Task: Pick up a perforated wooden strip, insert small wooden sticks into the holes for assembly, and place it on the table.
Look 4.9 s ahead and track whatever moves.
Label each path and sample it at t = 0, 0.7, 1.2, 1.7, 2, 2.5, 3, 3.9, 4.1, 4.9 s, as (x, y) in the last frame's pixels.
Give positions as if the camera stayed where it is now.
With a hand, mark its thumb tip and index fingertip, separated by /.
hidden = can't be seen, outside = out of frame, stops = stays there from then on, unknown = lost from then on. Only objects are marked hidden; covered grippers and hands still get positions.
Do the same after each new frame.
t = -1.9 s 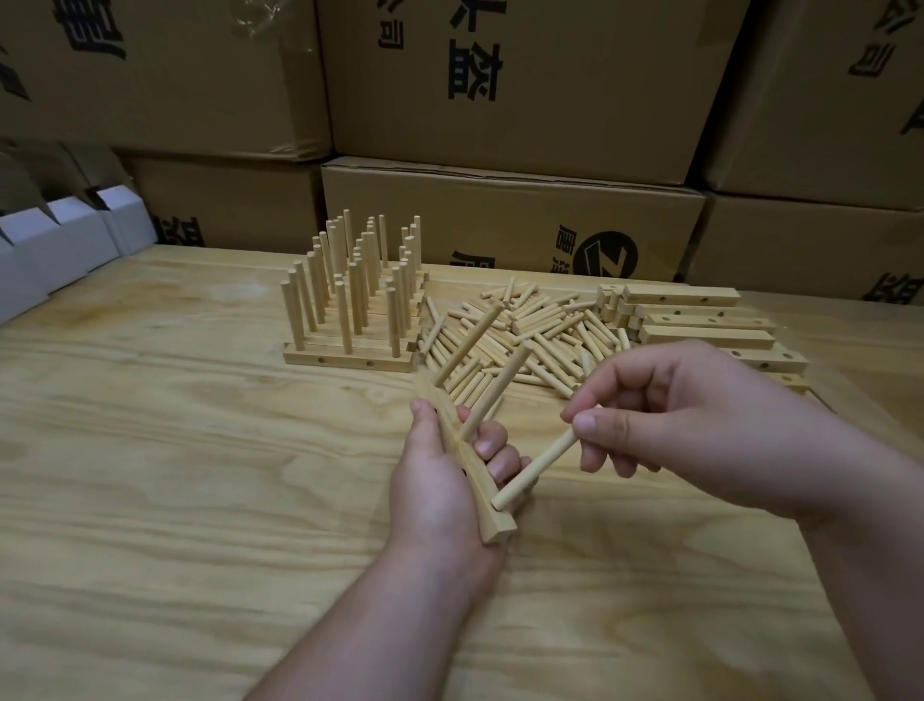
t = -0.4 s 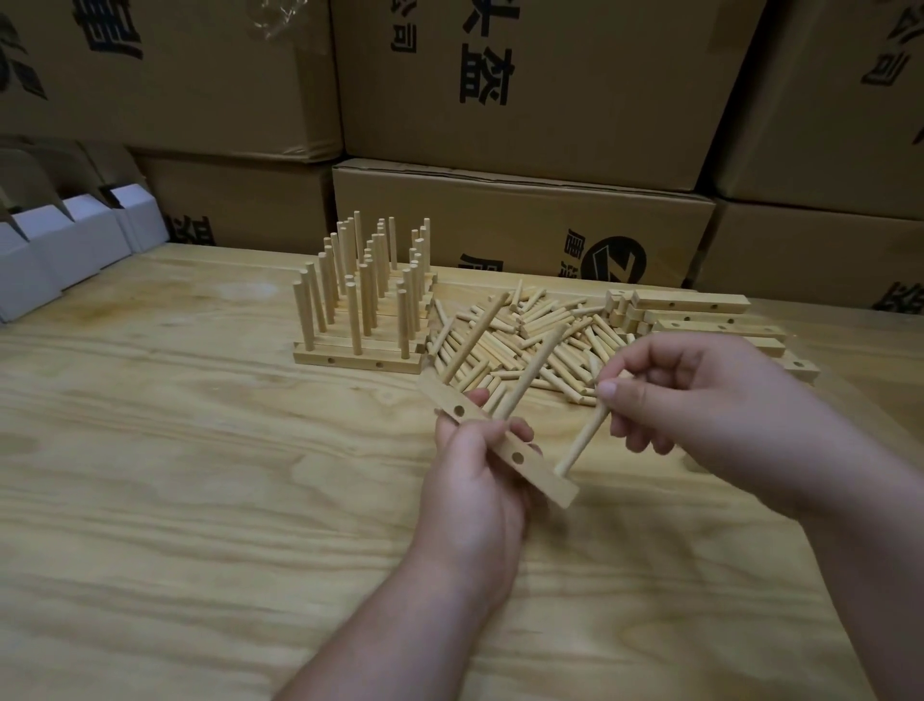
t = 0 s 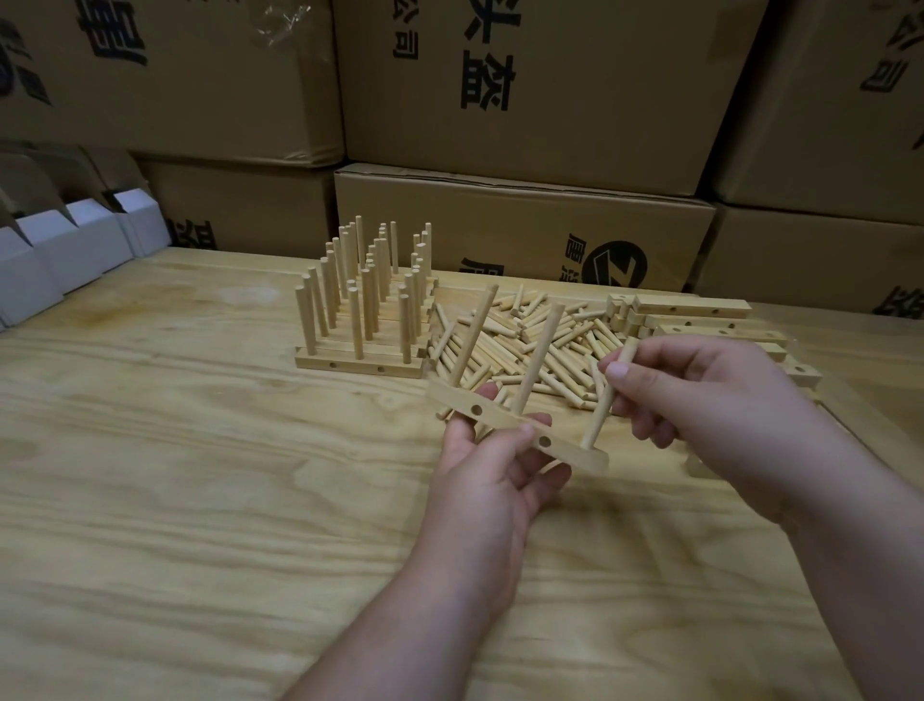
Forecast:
perforated wooden strip: (517, 428) (497, 399) (372, 368) (356, 374) stops
small wooden stick: (608, 396) (586, 370) (439, 335) (405, 335) stops
perforated wooden strip: hidden hidden hidden hidden hidden hidden (756, 468) (628, 447) (590, 457) (453, 459)
left hand: (527, 427)/(508, 386) (559, 455)/(580, 435) (563, 481)/(588, 448) (544, 467)/(557, 431) (543, 468)/(556, 432) (554, 476)/(573, 447) (546, 471)/(565, 444) (617, 471)/(582, 415) (629, 464)/(583, 434) (439, 440)/(478, 396)
right hand: (606, 363)/(594, 367) (591, 346)/(574, 357) (436, 312)/(443, 337) (401, 319)/(408, 345) (396, 323)/(404, 337) (531, 352)/(526, 354) (749, 425)/(735, 425) (609, 402)/(616, 387) (573, 389)/(581, 381) (519, 427)/(451, 390)

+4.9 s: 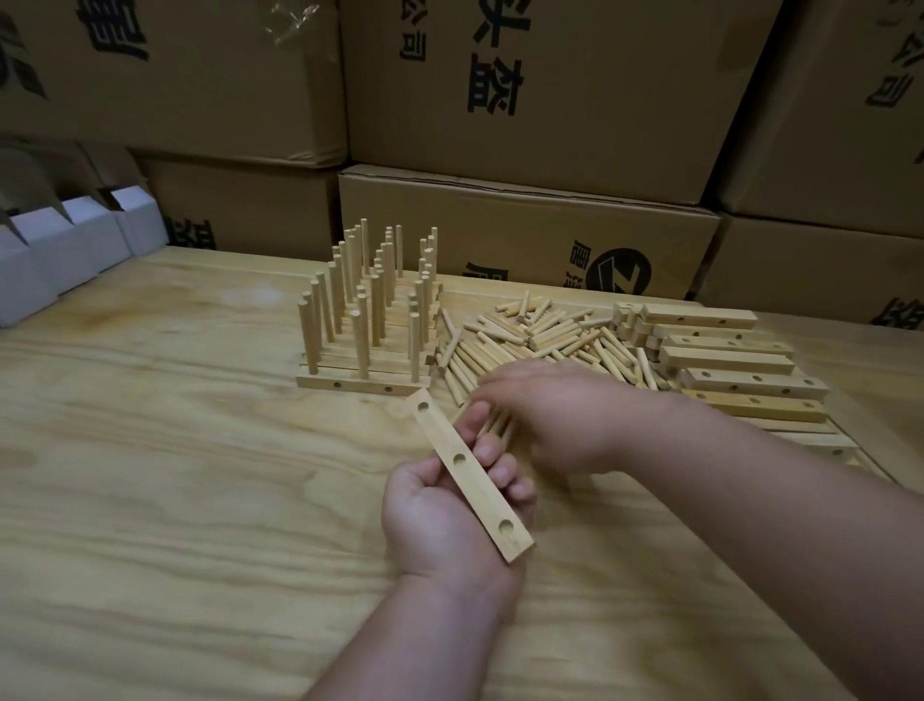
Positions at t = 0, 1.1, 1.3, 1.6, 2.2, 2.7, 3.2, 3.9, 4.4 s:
perforated wooden strip: (471, 474) (488, 467) (501, 473) (553, 483) (547, 486) (536, 485) (536, 486) (539, 487) (552, 492)
bunch of wooden sticks: (495, 422) (626, 362) (618, 413) (586, 433) (573, 492) (558, 497) (560, 499) (561, 499) (570, 507)
left hand: (455, 454)/(495, 409) (472, 442)/(514, 411) (487, 437)/(530, 418) (532, 448)/(583, 432) (526, 441)/(572, 430) (506, 407)/(565, 425) (508, 409)/(569, 427) (515, 404)/(581, 427) (548, 413)/(590, 427)
right hand: (531, 438)/(462, 399) (594, 364)/(588, 391) (591, 416)/(585, 453) (563, 428)/(542, 454) (594, 376)/(586, 408) (591, 413)/(591, 430) (585, 414)/(573, 420) (596, 397)/(586, 387) (597, 401)/(590, 400)

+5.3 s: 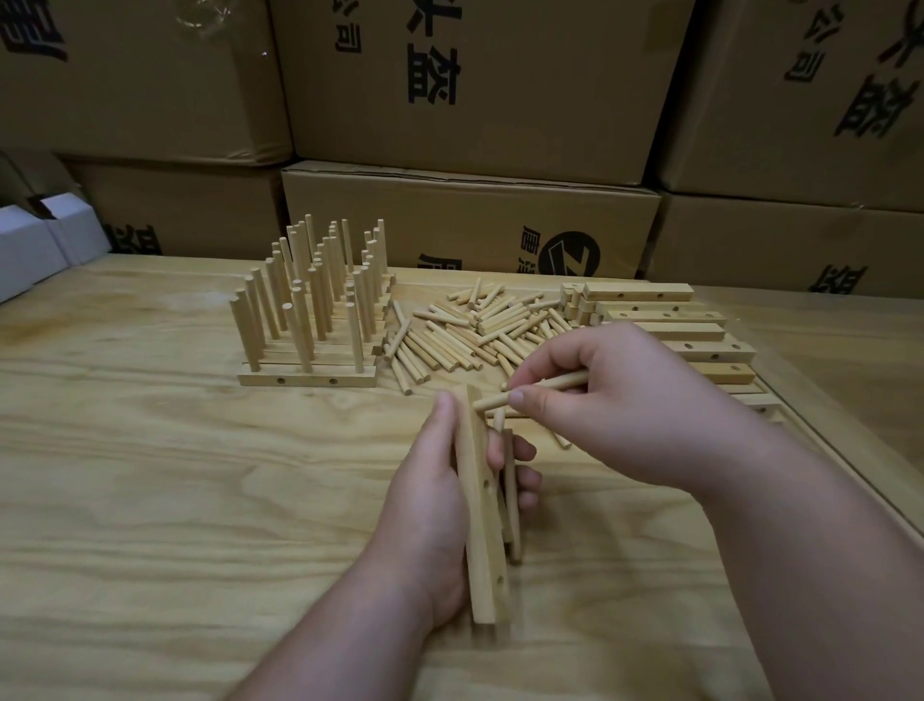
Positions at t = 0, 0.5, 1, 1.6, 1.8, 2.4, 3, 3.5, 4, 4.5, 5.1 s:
perforated wooden strip: (481, 502) (479, 502) (483, 505) (481, 508) (483, 506) (453, 479) stops
bunch of wooden sticks: (510, 489) (504, 490) (506, 493) (507, 496) (509, 495) (482, 456) (481, 465) (480, 475) (480, 474) (481, 475) (471, 470)
small wooden stick: (533, 390) (515, 395) (520, 399) (522, 402) (521, 400) (430, 358) (464, 364) (475, 370) (474, 368) (478, 369) (465, 368)
small wooden stick: hidden hidden hidden hidden hidden hidden (510, 422) (501, 420) (506, 421) (506, 423) (495, 440)
left hand: (455, 388)/(497, 464) (435, 382)/(492, 461) (444, 385)/(499, 467) (442, 386)/(503, 473) (439, 388)/(502, 468) (398, 388)/(475, 420) (391, 385)/(469, 419) (397, 384)/(466, 419) (400, 383)/(465, 421) (401, 381)/(468, 420) (393, 383)/(464, 422)
right hand: (506, 388)/(511, 399) (487, 388)/(491, 408) (495, 392)/(496, 414) (499, 394)/(497, 415) (497, 397)/(498, 417) (504, 363)/(498, 412) (498, 415)/(497, 431) (500, 432)/(486, 427) (509, 432)/(489, 431) (507, 428)/(485, 436) (483, 445)/(480, 454)

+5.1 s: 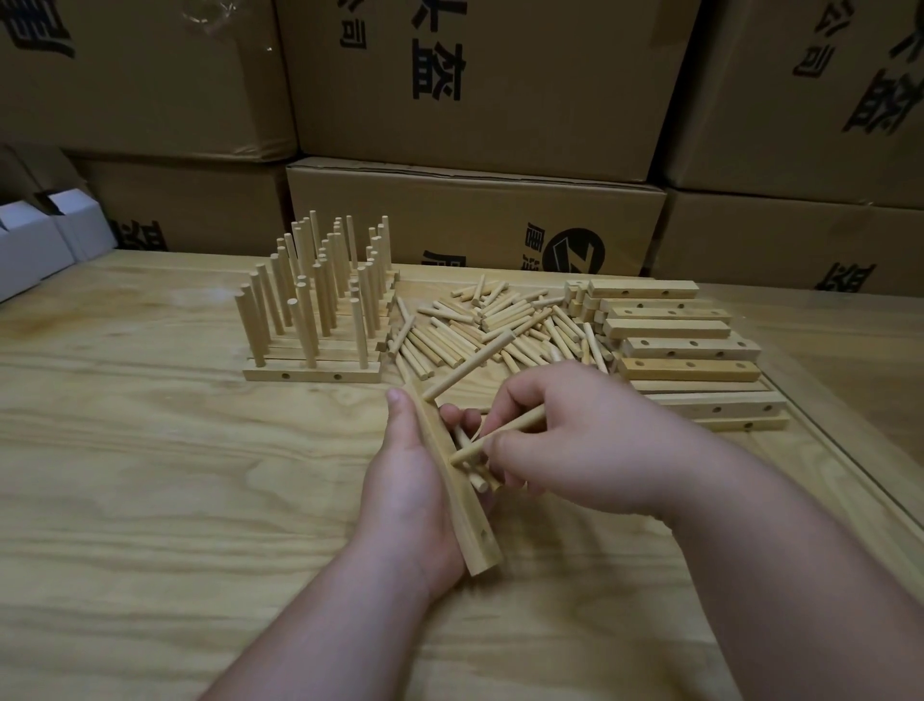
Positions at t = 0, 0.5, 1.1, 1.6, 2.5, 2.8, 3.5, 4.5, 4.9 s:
perforated wooden strip: (453, 477) (460, 481) (461, 481) (461, 482) (465, 486) (467, 488) (464, 481) (455, 473) (452, 439)
bunch of wooden sticks: (475, 465) (483, 471) (481, 476) (480, 476) (484, 479) (483, 479) (491, 475) (557, 367) (580, 354)
small wooden stick: (469, 364) (478, 370) (476, 371) (473, 372) (477, 375) (478, 375) (473, 368) (445, 358) (462, 357)
small wooden stick: (500, 435) (507, 438) (501, 445) (496, 446) (506, 447) (500, 451) (505, 425) (476, 421) (492, 380)
left hand: (397, 379)/(468, 418) (404, 377)/(467, 430) (402, 383)/(464, 434) (396, 387)/(465, 442) (400, 388)/(468, 445) (405, 386)/(479, 448) (406, 383)/(473, 428) (394, 393)/(463, 414) (429, 401)/(470, 391)
right hand: (487, 441)/(484, 449) (478, 438)/(489, 460) (478, 443)/(496, 471) (476, 445)/(493, 476) (481, 442)/(495, 476) (483, 443)/(499, 479) (514, 321)/(495, 401) (549, 377)/(543, 392) (586, 366)/(583, 394)

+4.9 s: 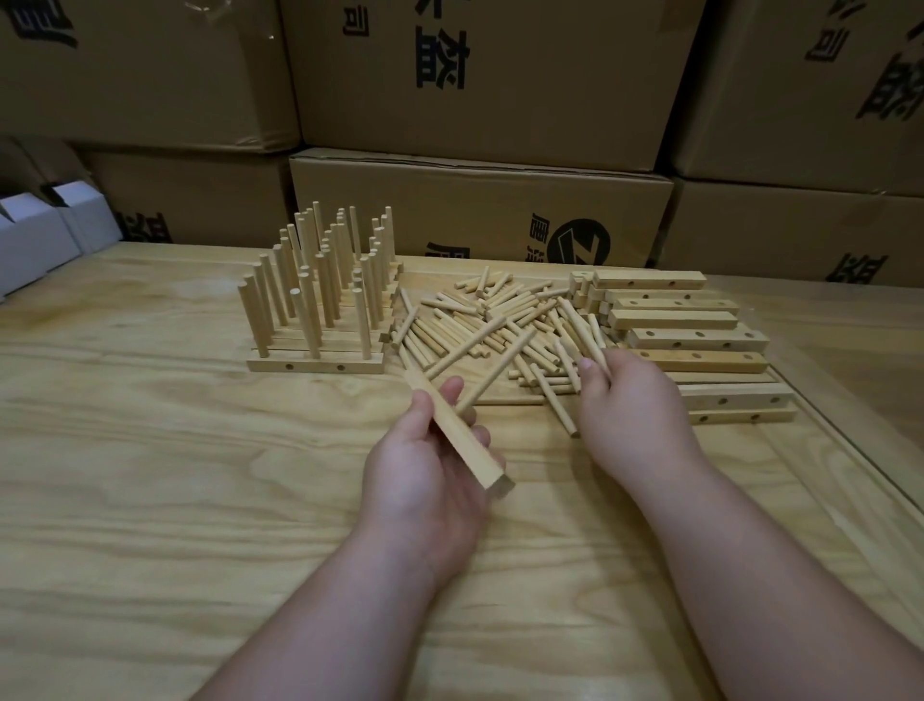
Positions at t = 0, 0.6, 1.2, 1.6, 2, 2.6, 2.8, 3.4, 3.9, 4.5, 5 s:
perforated wooden strip: (455, 429) (436, 423) (433, 425) (431, 422) (437, 425) (439, 421) (439, 421) (440, 418) (430, 418) stops
bunch of wooden sticks: (585, 344) (560, 401) stops
small wooden stick: (465, 347) (419, 316) (426, 324) (445, 325) (452, 328) (461, 328) (459, 327) (470, 327) (453, 327) stops
small wooden stick: (495, 370) (436, 364) (449, 367) (474, 368) (478, 374) (485, 380) (484, 377) (495, 381) (479, 379) (476, 377) (470, 372)
small wooden stick: hidden (577, 303) (512, 436) (509, 432) (512, 449) (508, 451) (510, 451) (508, 452) (502, 451) (500, 451) (504, 440)
left hand: (432, 391)/(473, 381) (401, 383)/(466, 387) (395, 378)/(444, 377) (404, 369)/(444, 361) (407, 372)/(448, 361) (404, 373)/(446, 361) (401, 375)/(445, 361) (422, 370)/(449, 358) (397, 373)/(436, 358) (388, 376)/(434, 358) (398, 375)/(447, 361)
right hand: (591, 357)/(587, 385) (579, 321)/(570, 325) (511, 422)/(499, 421) (491, 428)/(500, 435) (472, 463)/(472, 466) (476, 461)/(470, 472) (477, 464)/(471, 470) (476, 462)/(469, 472) (476, 463)/(470, 477) (471, 466)/(468, 478) (459, 437)/(472, 428)

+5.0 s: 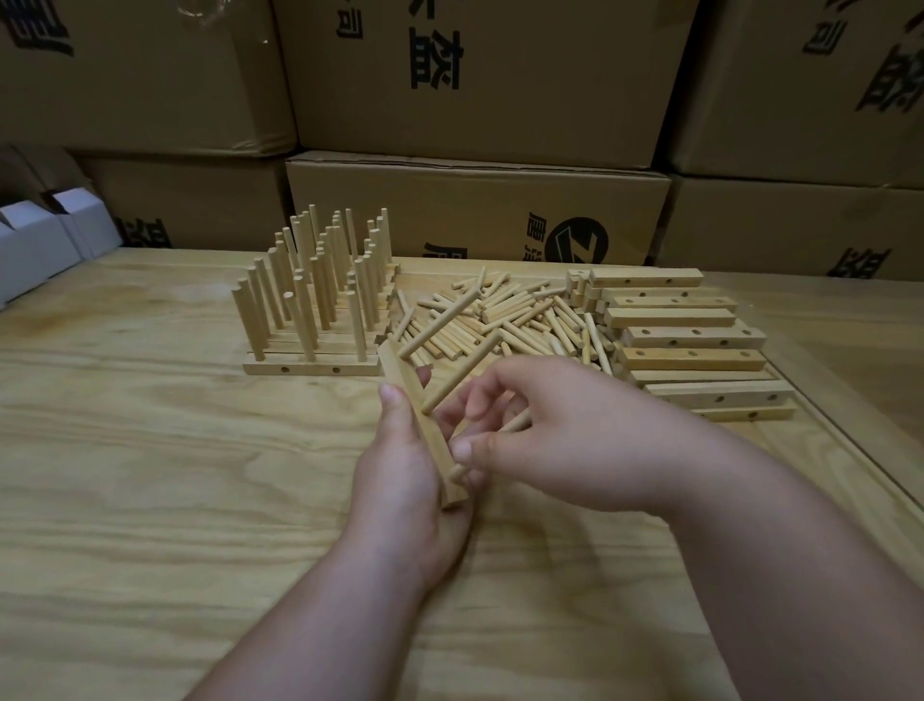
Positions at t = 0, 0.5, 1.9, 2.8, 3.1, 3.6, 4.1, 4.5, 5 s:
perforated wooden strip: (424, 422) (448, 428) (321, 388) stops
small wooden stick: (439, 324) (473, 325) (250, 333) stops
small wooden stick: (462, 373) (487, 377) (313, 337) stops
small wooden stick: (494, 441) (517, 453) (366, 341) stops
perforated wooden strip: (722, 393) (722, 393) (722, 393) (722, 393) (722, 393) (722, 393) (722, 393) (696, 394) (659, 360)
left hand: (390, 377)/(440, 363) (424, 379)/(483, 373) (398, 396)/(487, 400) (404, 395)/(487, 397) (403, 394)/(487, 395) (405, 392)/(485, 391) (423, 390)/(491, 392) (421, 390)/(491, 390) (436, 384)/(493, 390)
right hand: (448, 439)/(461, 430) (515, 354)/(498, 345) (293, 298)/(305, 304) (331, 270)/(348, 291) (324, 253)/(342, 276) (628, 353)/(622, 367) (672, 408)/(662, 370) (648, 412)/(642, 381) (653, 318)/(657, 298)

